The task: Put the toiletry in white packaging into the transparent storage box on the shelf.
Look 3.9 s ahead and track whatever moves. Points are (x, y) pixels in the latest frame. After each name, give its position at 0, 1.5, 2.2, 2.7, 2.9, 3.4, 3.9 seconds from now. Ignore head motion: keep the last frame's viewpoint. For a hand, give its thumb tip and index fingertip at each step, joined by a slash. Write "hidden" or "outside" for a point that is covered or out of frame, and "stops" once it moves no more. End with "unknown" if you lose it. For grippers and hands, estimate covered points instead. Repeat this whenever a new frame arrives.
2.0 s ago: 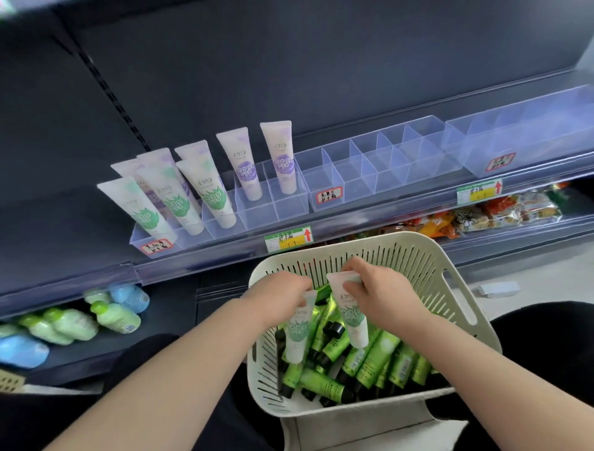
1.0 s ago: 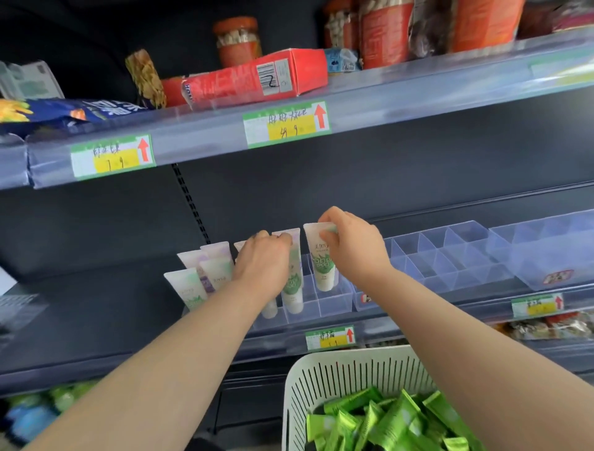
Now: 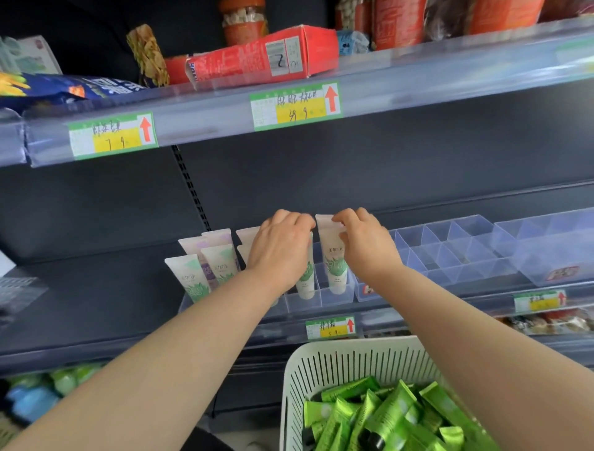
white tube with green leaf print: (305, 268) (253, 268) stops
white tube with green leaf print: (334, 258) (286, 262) stops
transparent divided storage box: (281, 296) (275, 298) (264, 292) (241, 293) (235, 294) (219, 295) (216, 299)
left hand: (304, 234)/(312, 221) (282, 324)/(266, 284) (257, 316)/(243, 281) (239, 311)/(218, 282) (233, 313)/(211, 284) (231, 315)/(202, 285) (346, 289)/(333, 257)
right hand: (344, 231)/(337, 214) (350, 311)/(338, 280) (315, 311)/(315, 274) (290, 311)/(290, 275) (283, 310)/(283, 274) (274, 316)/(270, 279) (383, 297)/(377, 262)

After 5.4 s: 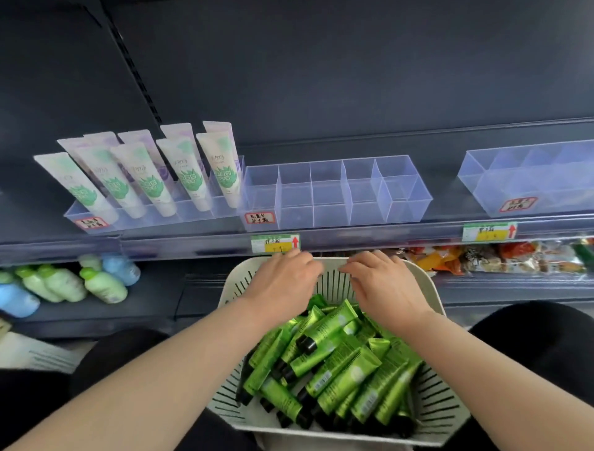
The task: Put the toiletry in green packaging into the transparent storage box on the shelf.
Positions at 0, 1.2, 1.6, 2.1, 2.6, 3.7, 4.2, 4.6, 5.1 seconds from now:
green tube with black cap: hidden (312, 318) (295, 326) (338, 194) (369, 119) (393, 147) stops
green tube with black cap: hidden (333, 364) (332, 348) (398, 206) (422, 125) (418, 144) (412, 154) stops
left hand: (311, 274)/(319, 272) (313, 328)/(310, 301) (300, 315)/(298, 301) (325, 164)/(330, 162) (359, 90)/(364, 93) (390, 111)/(396, 100) (350, 184)/(365, 176) (289, 312)/(299, 307) (290, 322)/(297, 312)
right hand: (356, 280)/(340, 269) (364, 345)/(340, 330) (345, 320)/(348, 323) (423, 164)/(417, 168) (450, 92)/(442, 100) (433, 116)/(428, 106) (376, 208)/(367, 197) (352, 312)/(340, 303) (362, 356)/(357, 344)

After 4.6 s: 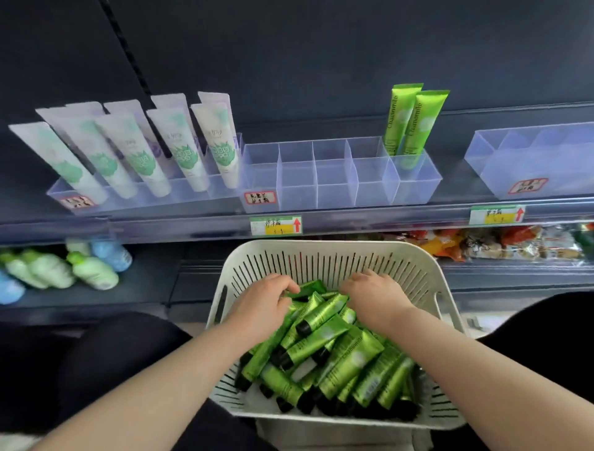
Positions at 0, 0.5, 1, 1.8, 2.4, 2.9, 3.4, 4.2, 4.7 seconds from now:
green tube with black cap: (316, 340) (316, 340) (312, 344) (292, 340) (332, 179) (364, 110) (363, 122) (358, 118) (358, 118)
green tube with black cap: hidden (347, 365) (371, 309) (362, 311) (387, 202) (396, 137) (383, 120) (371, 139) (372, 126)
left hand: (289, 296)/(300, 291) (290, 306)/(297, 296) (315, 316)/(327, 303) (321, 317)/(315, 307) (304, 138)/(318, 133) (358, 67)/(370, 68) (349, 88)/(359, 74) (338, 132)/(349, 120) (302, 283)/(309, 271)
right hand: (354, 296)/(342, 287) (363, 340)/(358, 328) (372, 280)/(359, 282) (356, 276)/(349, 274) (419, 151)/(397, 153) (437, 58)/(414, 61) (415, 43)/(396, 45) (396, 112)/(382, 95) (358, 274)/(343, 262)

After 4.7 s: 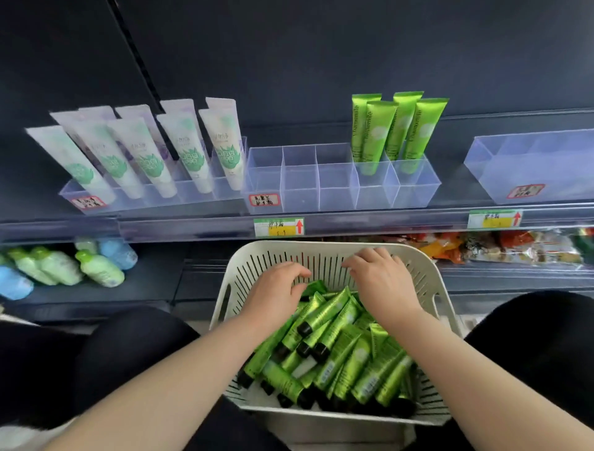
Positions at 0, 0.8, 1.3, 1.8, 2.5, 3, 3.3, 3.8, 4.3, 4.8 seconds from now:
green tube with black cap: hidden (274, 335) (283, 341) (294, 349) (319, 232) (316, 108) (325, 128) (328, 129) (322, 128) (322, 128)
green tube with black cap: hidden (331, 368) (328, 370) (326, 372) (360, 246) (380, 161) (387, 167) (366, 151) (341, 121) (339, 139)
left hand: (304, 284)/(311, 272) (272, 311)/(277, 294) (279, 333)/(279, 331) (290, 352)/(287, 334) (317, 212)/(320, 202) (301, 81)/(309, 72) (321, 103)/(328, 99) (310, 102)/(320, 90) (296, 122)/(308, 115) (301, 139)/(314, 132)
right hand: (359, 275)/(344, 264) (339, 332)/(338, 331) (331, 336)/(323, 328) (326, 343)/(319, 335) (364, 210)/(353, 208) (396, 110)/(376, 111) (392, 116)/(376, 118) (376, 92)/(358, 95) (345, 73)/(331, 77) (346, 88)/(333, 89)

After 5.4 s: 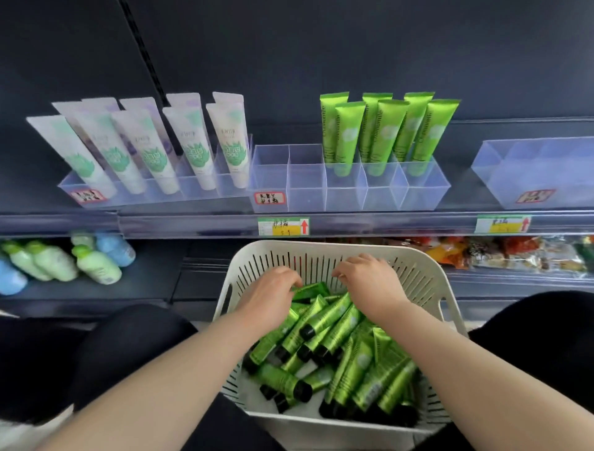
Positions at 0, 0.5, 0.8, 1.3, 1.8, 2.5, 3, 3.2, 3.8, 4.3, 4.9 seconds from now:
green tube with black cap: hidden hidden hidden (302, 327) (309, 326) (306, 322) (301, 165) (297, 108) (302, 132) (297, 126) (297, 126)
green tube with black cap: hidden hidden (342, 339) (363, 309) (359, 305) (353, 299) (352, 193) (348, 141) (341, 144) (312, 126) (313, 137)
left hand: (293, 289)/(303, 281) (287, 303)/(297, 284) (288, 300)/(295, 281) (283, 306)/(295, 288) (309, 303)/(315, 296) (312, 300)/(317, 296) (284, 138)/(299, 121) (281, 79)/(297, 64) (292, 103)/(303, 94) (275, 124)/(286, 108) (270, 147)/(292, 137)
right hand: (347, 276)/(331, 270) (358, 310)/(333, 292) (353, 308)/(339, 296) (369, 285)/(350, 276) (361, 283)/(355, 265) (353, 273)/(344, 256) (369, 158)/(360, 140) (368, 96)/(362, 82) (349, 91)/(341, 80) (318, 83)/(304, 65) (327, 101)/(312, 81)

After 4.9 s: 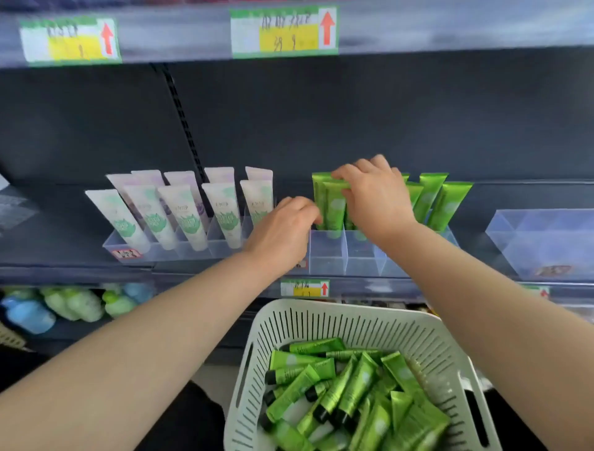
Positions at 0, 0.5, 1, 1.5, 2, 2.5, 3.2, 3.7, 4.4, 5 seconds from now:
green tube with black cap: hidden hidden hidden (353, 420) (339, 418) (334, 347) (301, 191) (297, 201) (285, 203) (280, 205)
green tube with black cap: hidden hidden (406, 420) (416, 386) (411, 378) (387, 344) (345, 217) (339, 217) (300, 197) (297, 210)
left hand: (298, 226)/(317, 217) (325, 329)/(344, 321) (333, 384)/(348, 378) (366, 397)/(380, 382) (360, 393)/(366, 401) (327, 315)/(337, 311) (282, 150)/(298, 150) (281, 174)/(298, 172) (266, 172)/(279, 169) (270, 199)/(282, 196)
right hand: (351, 187)/(337, 170) (400, 357)/(384, 344) (407, 399)/(399, 403) (419, 360)/(412, 350) (418, 353)/(412, 349) (392, 315)/(391, 315) (359, 176)/(352, 179) (349, 179)/(345, 184) (318, 167)/(301, 162) (311, 183)/(296, 171)

